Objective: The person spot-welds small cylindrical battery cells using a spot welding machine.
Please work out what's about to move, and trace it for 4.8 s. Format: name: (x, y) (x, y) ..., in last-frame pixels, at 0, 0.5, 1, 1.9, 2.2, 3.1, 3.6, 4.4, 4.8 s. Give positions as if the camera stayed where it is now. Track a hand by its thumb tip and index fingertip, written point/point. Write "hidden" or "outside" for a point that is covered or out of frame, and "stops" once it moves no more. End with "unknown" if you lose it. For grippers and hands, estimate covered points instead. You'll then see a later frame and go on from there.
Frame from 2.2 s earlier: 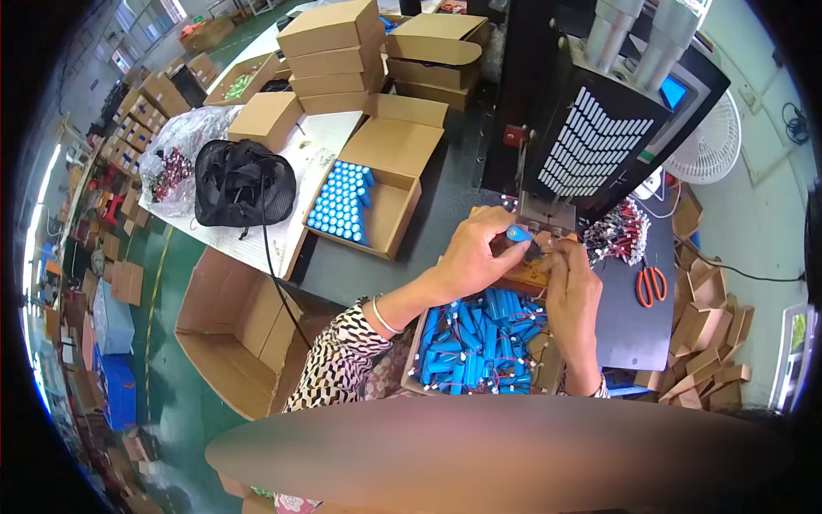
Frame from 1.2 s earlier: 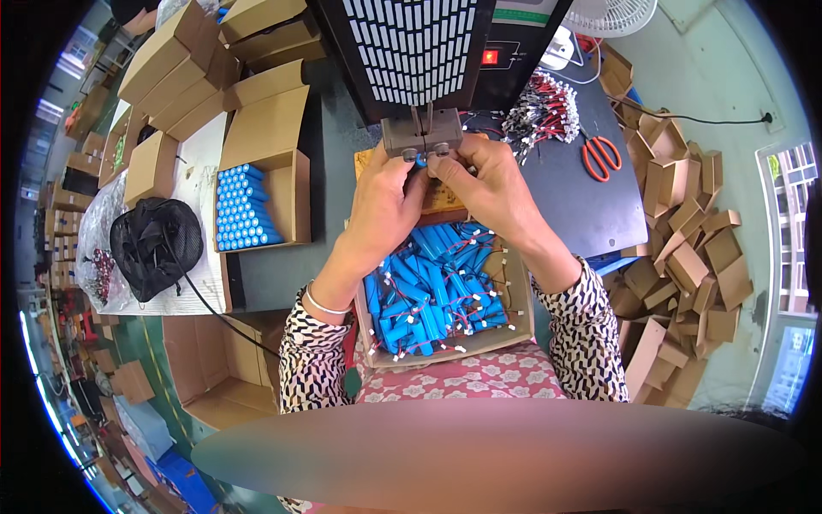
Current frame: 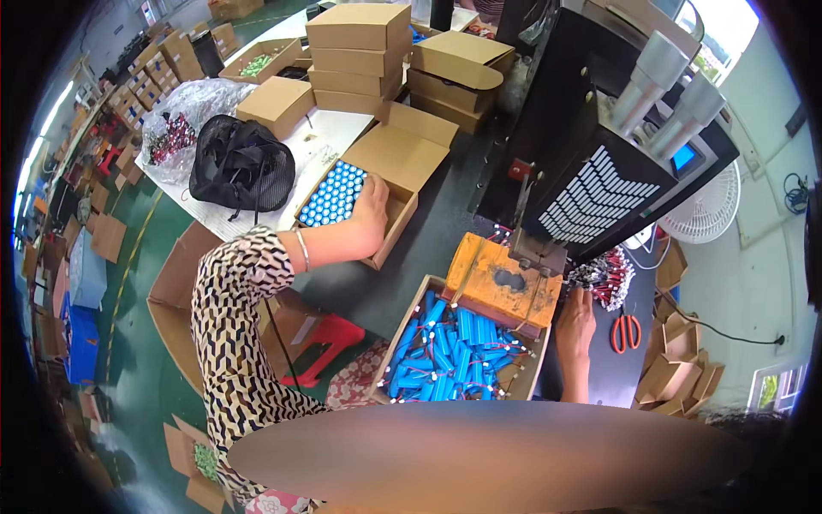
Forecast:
handful of blue battery cells: hidden hidden (427, 206) (490, 256) (509, 265) (504, 272) (502, 278) (492, 267) (495, 269)
red and black wire lead with white plug: hidden hidden hidden hidden hidden (598, 314) (556, 315) (519, 265) (520, 266)
left hand: (372, 216)/(374, 192) (374, 170)/(385, 174) (446, 221)/(446, 209) (506, 258)/(500, 248) (518, 270)/(519, 256) (503, 276)/(518, 258) (515, 282)/(513, 272) (498, 268)/(510, 253) (505, 268)/(512, 256)
right hand: (571, 304)/(575, 295) (571, 344)/(576, 339) (600, 298)/(604, 285) (584, 368)/(590, 354) (605, 349)/(616, 329) (599, 323)/(601, 317) (564, 322)/(559, 314) (520, 272)/(515, 277) (528, 274)/(526, 273)

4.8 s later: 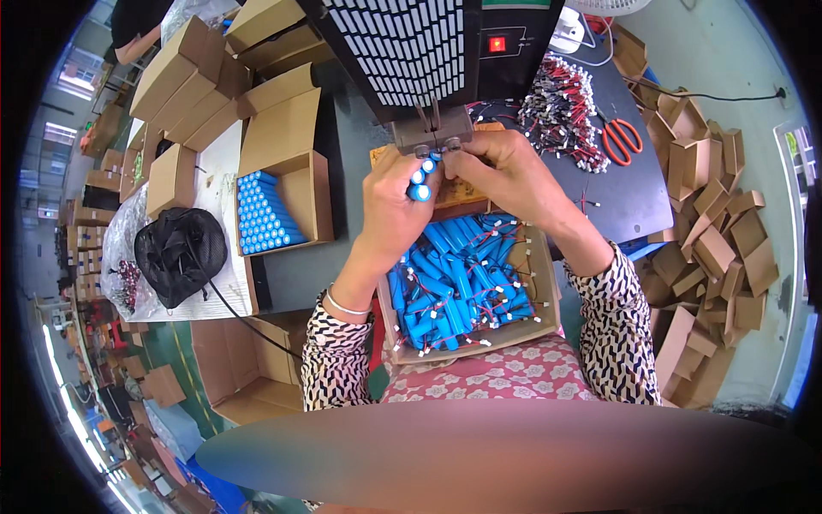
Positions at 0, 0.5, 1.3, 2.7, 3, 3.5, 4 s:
handful of blue battery cells: (423, 177) (417, 174) (422, 176) (430, 250) (413, 245) (419, 175) (417, 176)
red and black wire lead with white plug: (443, 157) (472, 177) (458, 178) (477, 236) hidden hidden hidden
red and black wire lead with white plug: hidden hidden hidden hidden (575, 156) (458, 165) (441, 157)
left hand: (433, 168)/(429, 153) (433, 172)/(419, 163) (442, 169)/(433, 153) (442, 257)/(447, 230) (445, 250)/(444, 226) (439, 175)/(441, 153) (437, 169)/(434, 160)
right hand: (456, 160)/(457, 159) (501, 212)/(483, 192) (478, 175)/(474, 172) (579, 213)/(574, 202) (576, 177)/(575, 172) (475, 169)/(477, 173) (444, 155)/(453, 163)

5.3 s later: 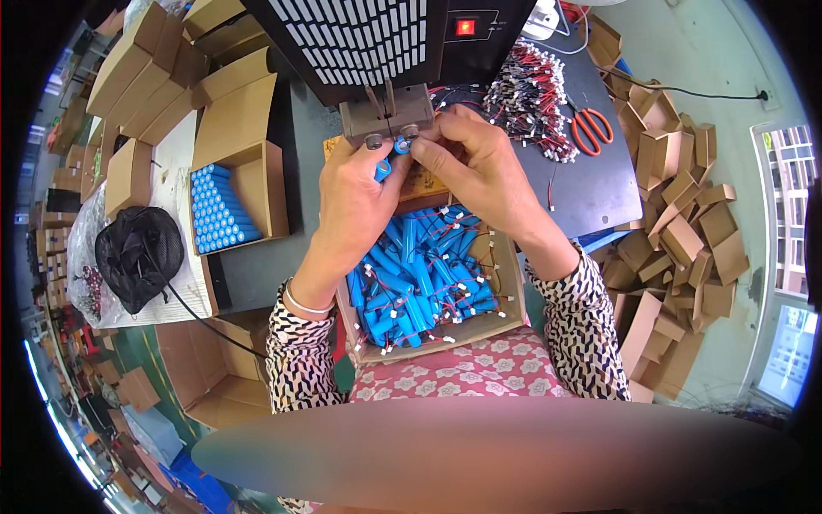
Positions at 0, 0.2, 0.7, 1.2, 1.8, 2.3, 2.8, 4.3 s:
handful of blue battery cells: (390, 158) (384, 161) (379, 175) (342, 174) (387, 161) (383, 159) (388, 162) (401, 148)
red and black wire lead with white plug: (417, 140) (407, 143) (425, 167) hidden hidden hidden hidden hidden
red and black wire lead with white plug: (550, 194) (550, 194) hidden hidden (456, 160) (414, 144) (421, 145) (422, 142)
left hand: (402, 154)/(401, 138) (398, 155)/(397, 137) (403, 183)/(395, 164) (361, 166)/(358, 142) (405, 160)/(404, 140) (398, 158)/(401, 136) (404, 159)/(405, 139) (400, 161)/(396, 143)
right hand: (421, 148)/(424, 146) (410, 146)/(423, 145) (483, 126)/(475, 132) (536, 187)/(539, 182) (455, 166)/(451, 160) (410, 142)/(417, 148) (435, 155)/(432, 142) (422, 146)/(422, 148)

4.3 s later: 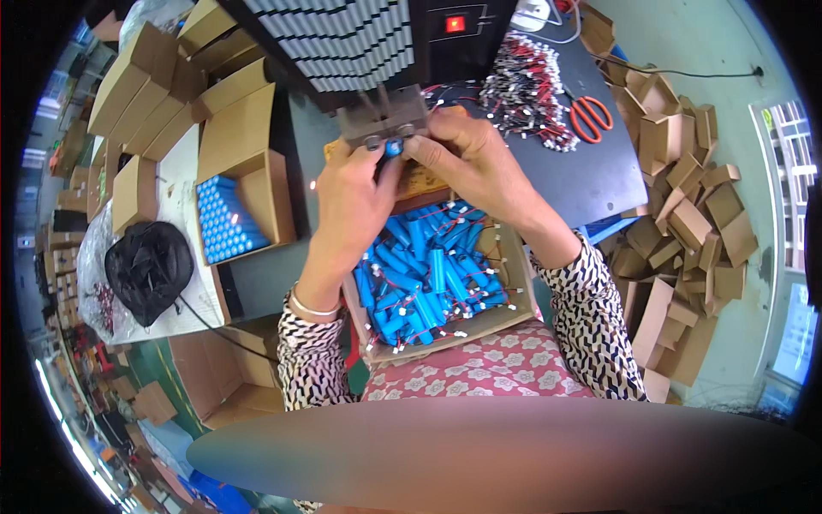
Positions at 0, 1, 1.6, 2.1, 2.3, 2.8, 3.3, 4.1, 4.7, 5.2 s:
handful of blue battery cells: (393, 149) (385, 146) (387, 148) (387, 150) (394, 145) (366, 152) (390, 147) (393, 147) hidden hidden
red and black wire lead with white plug: hidden (535, 101) (438, 155) (400, 148) (405, 144) (406, 139) (402, 141) (404, 143) hidden hidden
left hand: (393, 162)/(388, 144) (398, 159)/(392, 139) (395, 157)/(396, 137) (390, 160)/(390, 140) (392, 158)/(394, 141) (387, 153)/(382, 132) (392, 158)/(396, 134) (390, 161)/(397, 129) (301, 216)/(292, 200) (273, 230)/(266, 203)
right hand: (411, 146)/(413, 147) (540, 130)/(540, 108) (456, 155)/(450, 145) (404, 147)/(414, 150) (411, 149)/(414, 144) (443, 166)/(423, 144) (406, 146)/(413, 148) (403, 145)/(412, 146) (505, 184)/(500, 170) (519, 115)/(516, 103)

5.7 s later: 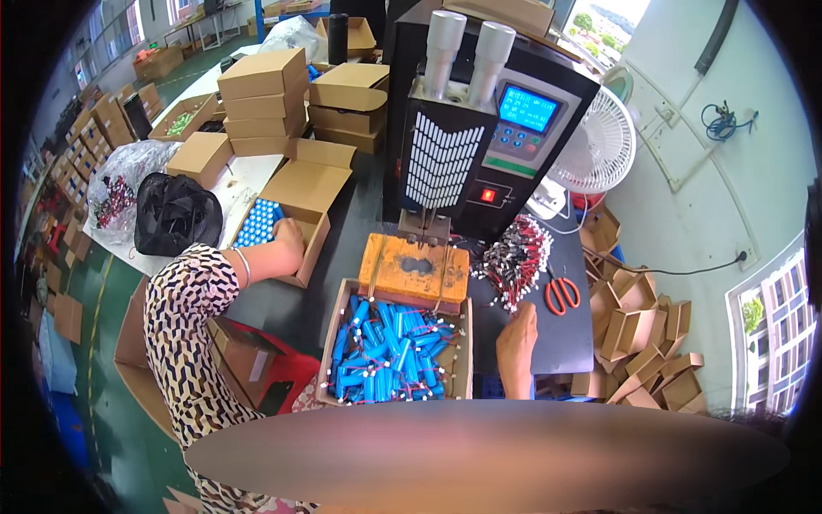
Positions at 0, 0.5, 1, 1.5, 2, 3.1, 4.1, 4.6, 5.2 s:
handful of blue battery cells: hidden (349, 228) (402, 263) (397, 270) (402, 270) (400, 264) (374, 276) (398, 269) (390, 268)
red and black wire lead with white plug: hidden (508, 303) (445, 268) (421, 258) (425, 258) (429, 261) (449, 296) hidden hidden
left hand: (286, 259)/(287, 244) (366, 240)/(363, 225) (412, 268)/(419, 253) (409, 266)/(412, 252) (414, 268)/(419, 253) (418, 265)/(416, 251) (403, 275)/(399, 257) (409, 267)/(410, 257) (404, 266)/(406, 249)
right hand: (514, 319)/(515, 311) (515, 310)/(514, 309) (452, 284)/(452, 282) (422, 262)/(425, 263) (425, 260)/(430, 266) (435, 266)/(434, 267) (442, 293)/(444, 292) (500, 297)/(504, 290) (512, 304)/(513, 299)

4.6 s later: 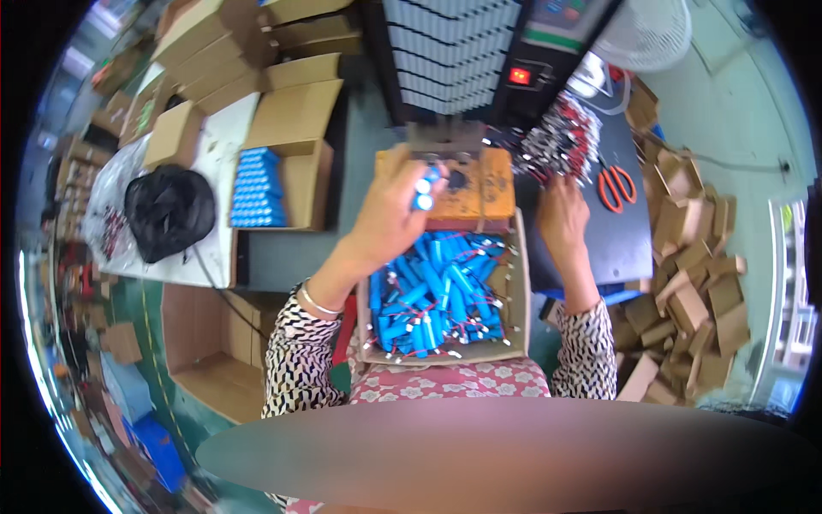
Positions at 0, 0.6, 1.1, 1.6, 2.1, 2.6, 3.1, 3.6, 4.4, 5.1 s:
handful of blue battery cells: (425, 188) (415, 188) (416, 191) (426, 178) (429, 185) (433, 185) (402, 173) (430, 179) (428, 186) (401, 178)
red and black wire lead with white plug: hidden (541, 222) (537, 205) (536, 206) (453, 170) (473, 181) (447, 198) (450, 201) (456, 169) hidden
left hand: (439, 183)/(437, 170) (432, 181)/(430, 160) (435, 187)/(431, 167) (437, 177)/(437, 163) (431, 186)/(442, 159) (440, 182)/(436, 169) (430, 170)/(419, 159) (449, 177)/(446, 156) (439, 182)/(444, 156) (432, 168)/(429, 158)
right hand: (550, 194)/(553, 186) (566, 205)/(565, 198) (543, 236)/(540, 221) (551, 211)/(547, 205) (458, 172)/(462, 180) (482, 187)/(481, 177) (477, 232)/(465, 215) (471, 201)/(463, 201) (457, 166)/(460, 169) (535, 220)/(533, 210)

